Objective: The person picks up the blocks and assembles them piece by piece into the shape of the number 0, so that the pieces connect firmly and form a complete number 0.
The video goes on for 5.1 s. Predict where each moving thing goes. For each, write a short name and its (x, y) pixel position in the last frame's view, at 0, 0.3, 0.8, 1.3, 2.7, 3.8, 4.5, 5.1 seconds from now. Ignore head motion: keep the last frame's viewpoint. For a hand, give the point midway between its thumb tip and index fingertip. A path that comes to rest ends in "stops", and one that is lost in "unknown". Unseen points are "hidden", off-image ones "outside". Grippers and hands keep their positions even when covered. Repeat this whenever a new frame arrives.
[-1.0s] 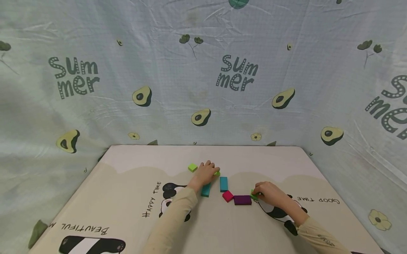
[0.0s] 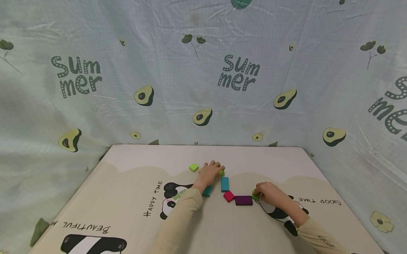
left hand: (219, 170) (221, 170) (222, 171) (222, 173) (223, 176) (215, 178) (209, 187) (206, 189)

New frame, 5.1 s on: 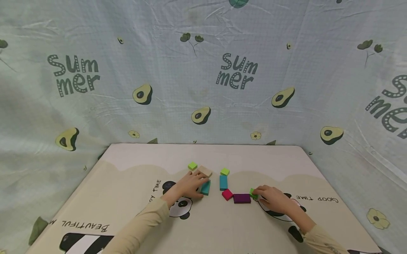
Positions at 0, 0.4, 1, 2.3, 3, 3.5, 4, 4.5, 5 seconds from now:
teal rectangular block: (205, 188) (206, 187) (220, 182) (247, 180) (247, 180) (246, 180) (250, 180) stops
left hand: (205, 187) (205, 187) (219, 182) (244, 181) (244, 186) (242, 186) (245, 186) stops

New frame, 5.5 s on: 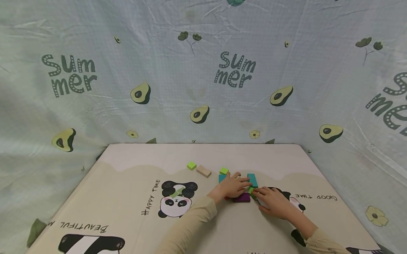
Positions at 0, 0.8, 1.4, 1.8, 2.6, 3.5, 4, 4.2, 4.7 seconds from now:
left hand: (247, 186) (246, 186) (246, 186) (243, 183) (213, 172) (189, 168) stops

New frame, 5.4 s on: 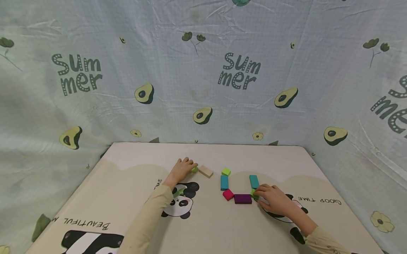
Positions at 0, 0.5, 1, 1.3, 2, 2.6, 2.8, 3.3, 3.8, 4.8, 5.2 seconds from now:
lime green square block: (194, 169) (197, 168) (204, 163) (214, 166) (235, 173) (242, 178) (242, 178) (240, 178) (243, 176) (248, 172) hidden
left hand: (192, 167) (194, 165) (202, 165) (213, 169) (233, 174) (241, 179) (240, 180) (235, 185) (239, 182) (244, 179) unknown

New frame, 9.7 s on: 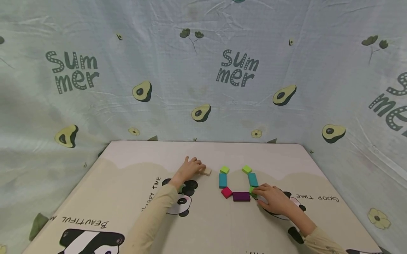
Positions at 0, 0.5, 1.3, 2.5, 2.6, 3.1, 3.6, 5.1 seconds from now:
plain wooden rectangular block: (205, 170) (205, 170) (214, 167) (237, 166) (237, 166) (237, 168) stops
left hand: (200, 170) (200, 169) (210, 168) (230, 168) (231, 168) (231, 169) (231, 169) (229, 175)

